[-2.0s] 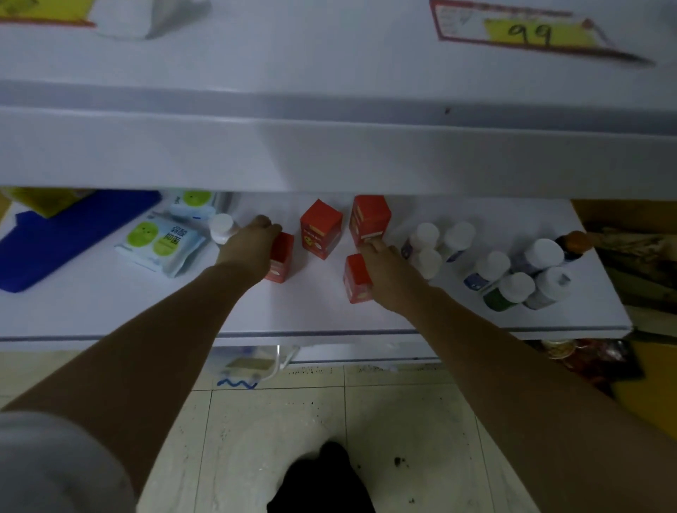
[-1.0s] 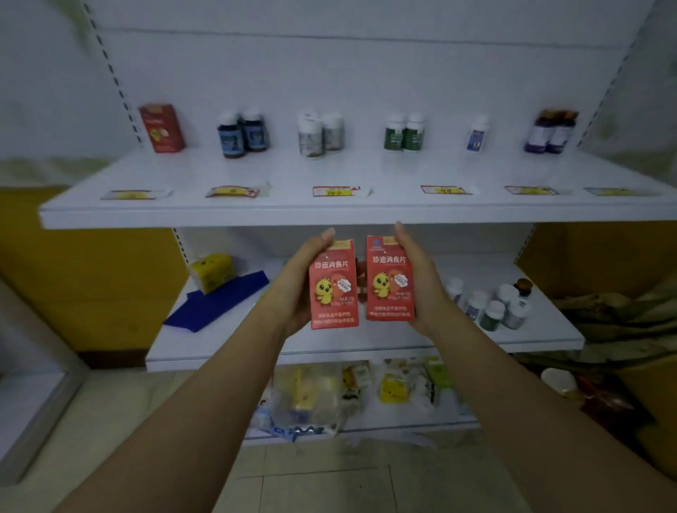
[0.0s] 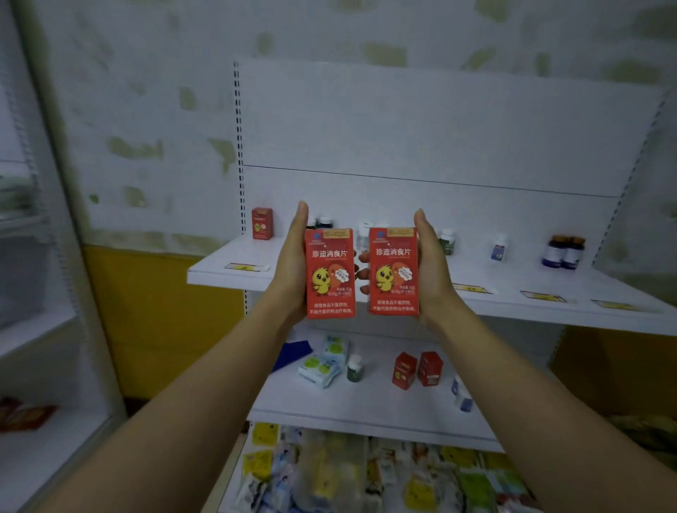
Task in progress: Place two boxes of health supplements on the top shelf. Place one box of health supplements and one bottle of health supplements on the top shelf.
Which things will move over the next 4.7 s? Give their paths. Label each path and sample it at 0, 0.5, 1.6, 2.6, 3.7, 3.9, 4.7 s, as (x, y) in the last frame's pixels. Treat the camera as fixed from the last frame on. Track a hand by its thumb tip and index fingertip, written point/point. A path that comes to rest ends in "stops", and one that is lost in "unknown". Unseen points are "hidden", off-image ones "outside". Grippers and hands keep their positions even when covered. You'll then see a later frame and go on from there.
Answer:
red supplement box: (330, 273) (228, 262) (247, 224) (256, 225) stops
red supplement box: (394, 272) (284, 258) (268, 231) (279, 224) stops
left hand: (314, 209)/(357, 242) (247, 236)/(240, 231) (255, 223)/(249, 210) (259, 233)/(258, 219) (236, 247)/(231, 234) (239, 258)/(237, 243) (330, 377)/(328, 356)
right hand: (412, 217)/(368, 243) (260, 240)/(279, 231) (261, 229)/(273, 221) (270, 225)/(283, 220) (274, 252)/(287, 243) (279, 269)/(293, 252) (382, 403)/(403, 376)

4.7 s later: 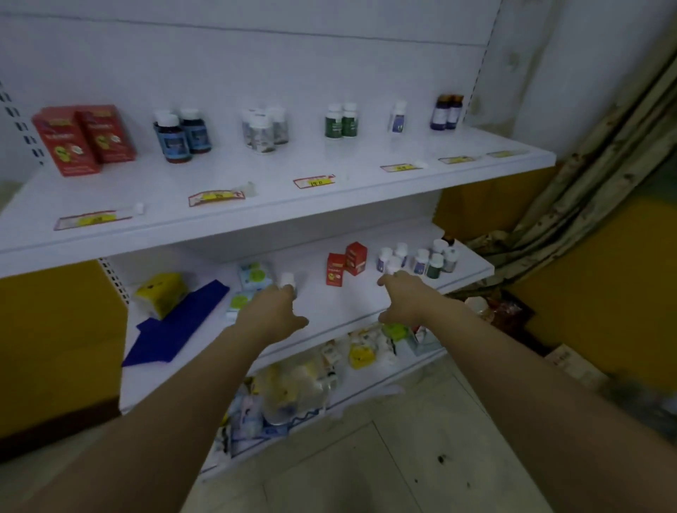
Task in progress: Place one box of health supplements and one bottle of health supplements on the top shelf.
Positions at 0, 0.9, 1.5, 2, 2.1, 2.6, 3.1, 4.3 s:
red supplement box: (335, 269) (335, 269) (333, 268) (342, 261) (344, 258) (352, 260) (415, 244) (137, 174)
green-label bottle: (288, 283) (288, 283) (295, 283) (308, 282) (314, 278) (322, 277) (331, 252) outside
left hand: (309, 317)/(289, 294) (300, 290)/(283, 278) (295, 285)/(285, 274) (314, 280)/(301, 270) (320, 276)/(304, 268) (331, 254)/(325, 255) (337, 202)/(338, 223) (52, 199)/(7, 154)
right hand: (377, 318)/(381, 281) (349, 276)/(346, 254) (334, 269)/(333, 249) (340, 261)/(345, 253) (343, 258)/(346, 250) (345, 246)/(347, 248) (389, 195)/(379, 219) (87, 147)/(127, 112)

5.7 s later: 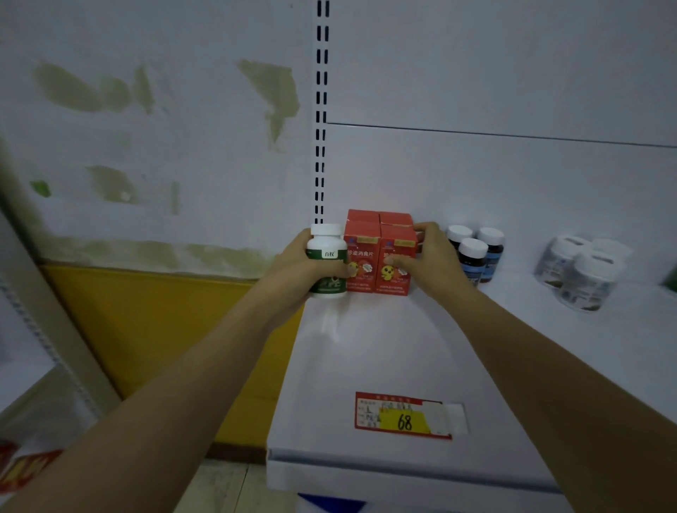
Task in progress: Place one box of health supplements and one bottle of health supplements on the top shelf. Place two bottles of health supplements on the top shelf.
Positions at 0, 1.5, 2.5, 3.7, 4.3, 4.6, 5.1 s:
green-label bottle: (327, 260) outside outside outside stops
left hand: (356, 275)/(347, 239) outside outside outside outside outside outside
right hand: (384, 260)/(408, 231) outside outside outside outside outside outside

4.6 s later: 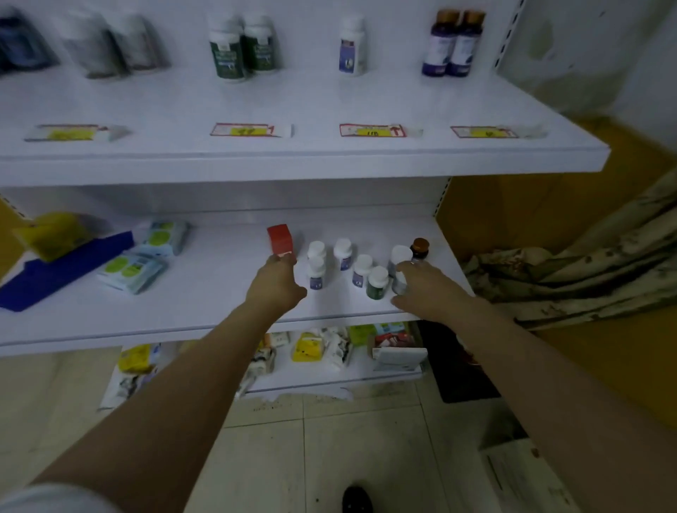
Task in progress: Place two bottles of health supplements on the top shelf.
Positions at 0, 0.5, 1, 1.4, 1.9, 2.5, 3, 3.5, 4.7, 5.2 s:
white bottle with blue label: (316, 274) (316, 274) (318, 274) (315, 260) (174, 293) hidden hidden (369, 33) (353, 51) (353, 53)
white bottle with blue label: (362, 271) (362, 271) (358, 267) (356, 250) (278, 267) hidden (185, 220) (500, 43) (378, 52) (374, 44)
left hand: (303, 291)/(292, 259) (321, 276)/(313, 251) (319, 271)/(314, 252) (323, 256)/(306, 243) (184, 239)/(189, 258) unknown
right hand: (392, 297)/(399, 278) (365, 266)/(368, 247) (360, 261)/(358, 248) (360, 239)/(360, 228) (280, 228)/(268, 231) unknown

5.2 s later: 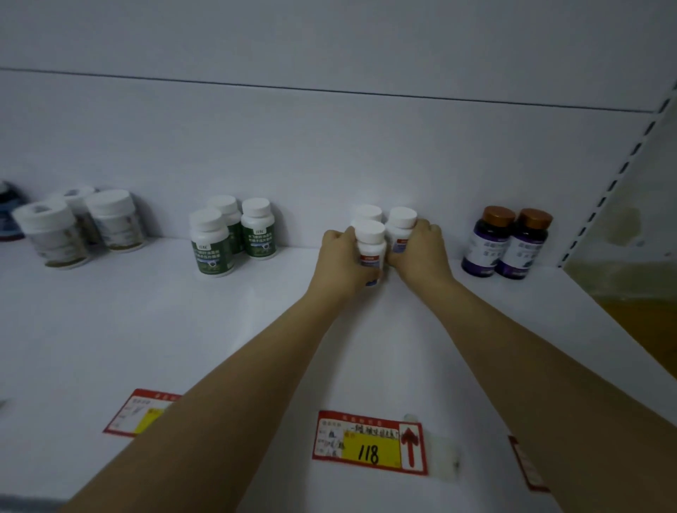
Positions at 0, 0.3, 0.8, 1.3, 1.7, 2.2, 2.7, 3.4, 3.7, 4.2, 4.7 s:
left hand: (375, 271)/(364, 242) (379, 281)/(353, 254) (323, 309)/(299, 280) outside/(186, 458) outside outside outside/(391, 504) outside outside unknown
right hand: (385, 245)/(409, 226) (386, 266)/(416, 246) (423, 318)/(435, 288) outside outside outside outside outside outside unknown

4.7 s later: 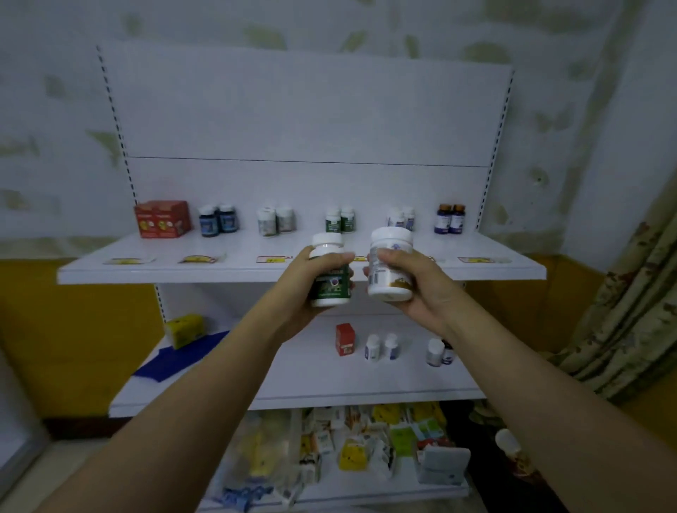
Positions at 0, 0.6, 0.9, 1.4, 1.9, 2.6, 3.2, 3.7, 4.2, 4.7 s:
green-label bottle: (329, 270) (248, 260) (250, 242) (257, 211) (244, 211) (246, 212) (323, 218) (351, 226) stops
wide white jar: (390, 263) (308, 253) (296, 238) (291, 223) (283, 223) stops
left hand: (353, 259)/(347, 252) (273, 264)/(263, 244) (270, 245)/(262, 229) (271, 213)/(266, 197) (256, 215)/(251, 203) (258, 214)/(254, 203) (328, 211)/(325, 208) (317, 235)/(311, 227) stops
right hand: (374, 256)/(371, 248) (289, 256)/(294, 239) (283, 240)/(290, 226) (284, 227)/(292, 213) (277, 229)/(287, 219) (283, 226)/(297, 216) (316, 224)/(323, 217) (345, 232)/(355, 224) (342, 230)/(351, 220) (351, 235)/(357, 230)

